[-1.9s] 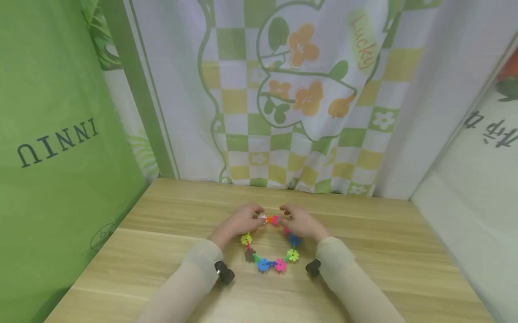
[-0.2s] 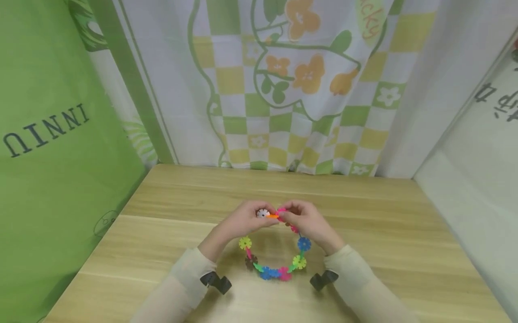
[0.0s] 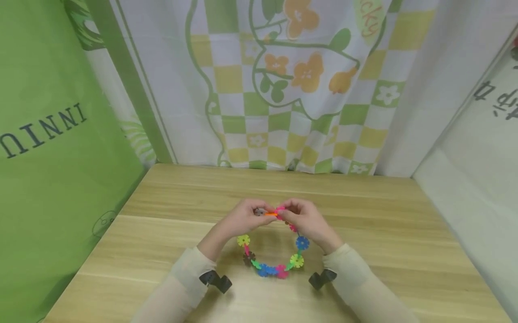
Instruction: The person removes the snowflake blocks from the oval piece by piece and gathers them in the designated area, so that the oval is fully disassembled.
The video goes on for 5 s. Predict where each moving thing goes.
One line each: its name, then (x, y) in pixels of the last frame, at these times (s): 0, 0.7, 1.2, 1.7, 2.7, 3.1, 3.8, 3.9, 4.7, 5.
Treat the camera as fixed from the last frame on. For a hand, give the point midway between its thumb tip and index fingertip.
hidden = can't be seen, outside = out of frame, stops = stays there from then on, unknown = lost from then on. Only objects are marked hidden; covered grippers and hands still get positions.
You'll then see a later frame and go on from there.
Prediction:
pink snowflake block: (280, 211) (281, 211) (279, 210) (273, 206) (261, 204) hidden hidden hidden hidden hidden
pink snowflake block: (293, 228) (295, 224) (294, 223) (289, 210) (289, 209) (290, 209) (288, 210) (287, 210) (281, 209) (281, 210)
blue snowflake block: (302, 242) (305, 239) (304, 235) (295, 230) (298, 228) (299, 228) (298, 229) (297, 229) (292, 225) (292, 226)
left hand: (280, 217) (279, 213) (285, 206) (280, 204) (272, 206) (262, 212) (281, 215) (283, 215) (281, 211) (281, 211)

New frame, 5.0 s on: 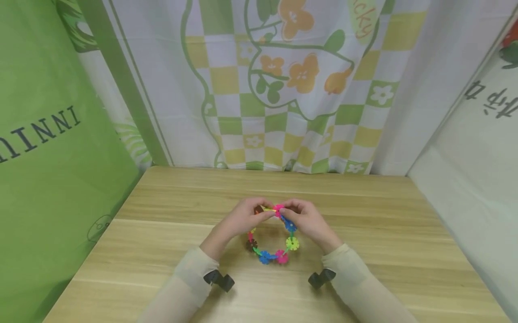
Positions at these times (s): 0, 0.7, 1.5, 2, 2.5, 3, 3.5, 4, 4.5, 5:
yellow snowflake block: (269, 210) hidden hidden (266, 206) (243, 204) (236, 206) stops
blue snowflake block: (290, 226) (289, 225) (292, 225) (295, 222) (296, 223) (296, 224) (294, 226) (295, 227) (294, 214) (290, 211)
left hand: (279, 211) (277, 211) (280, 211) (274, 207) (253, 204) (243, 204) (260, 200) (284, 212) stops

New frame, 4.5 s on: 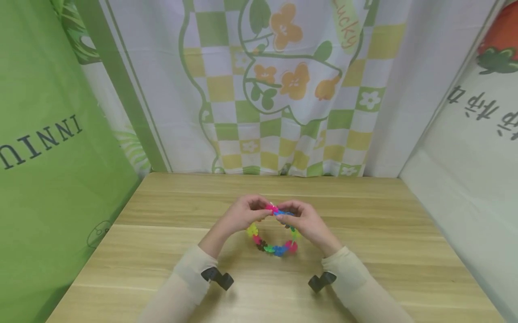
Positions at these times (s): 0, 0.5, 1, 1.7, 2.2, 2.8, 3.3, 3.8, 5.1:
pink snowflake block: (271, 209) (266, 211) (266, 212) (266, 211) (254, 199) (244, 204) (244, 205) (243, 206) hidden
left hand: (276, 210) (276, 210) (275, 213) (275, 214) (262, 200) (250, 201) (248, 202) (251, 199) (282, 215)

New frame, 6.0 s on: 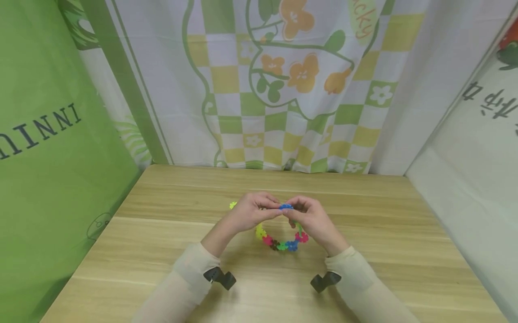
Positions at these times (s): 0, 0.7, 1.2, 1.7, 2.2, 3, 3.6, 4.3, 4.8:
blue snowflake block: (276, 207) (273, 203) (271, 200) (254, 194) (258, 202) hidden hidden hidden hidden
blue snowflake block: (286, 206) (286, 205) (290, 204) (293, 205) (293, 206) (288, 208) (281, 210) (273, 211) (272, 212)
green snowflake block: hidden hidden hidden hidden hidden (295, 217) (289, 218) (281, 211) (281, 213)
left hand: (287, 211) (286, 208) (279, 201) (263, 194) (267, 203) (285, 203) (288, 209) (284, 206) (283, 212)

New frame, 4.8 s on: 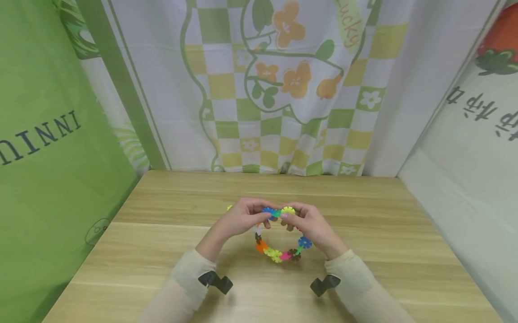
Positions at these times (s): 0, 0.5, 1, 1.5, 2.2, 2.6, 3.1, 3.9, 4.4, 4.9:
blue snowflake block: (269, 212) (267, 213) (254, 202) (221, 209) hidden hidden (216, 213) stops
left hand: (279, 212) (278, 214) (263, 201) (228, 202) (238, 199) (269, 206) (286, 215) (287, 214) (284, 215) (282, 214)

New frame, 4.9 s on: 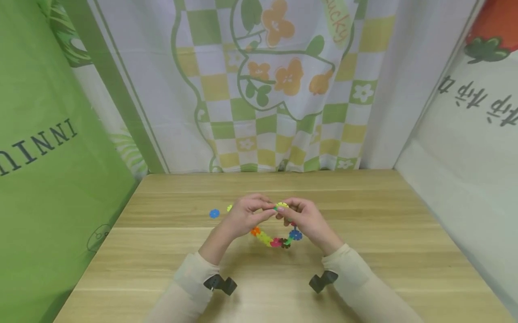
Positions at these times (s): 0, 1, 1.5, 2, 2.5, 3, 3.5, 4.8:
green snowflake block: (274, 209) (273, 211) (272, 210) (231, 205) (225, 218) hidden hidden hidden
left hand: (280, 211) (276, 212) (275, 210) (240, 205) (232, 217) (257, 206) (279, 210) (277, 212)

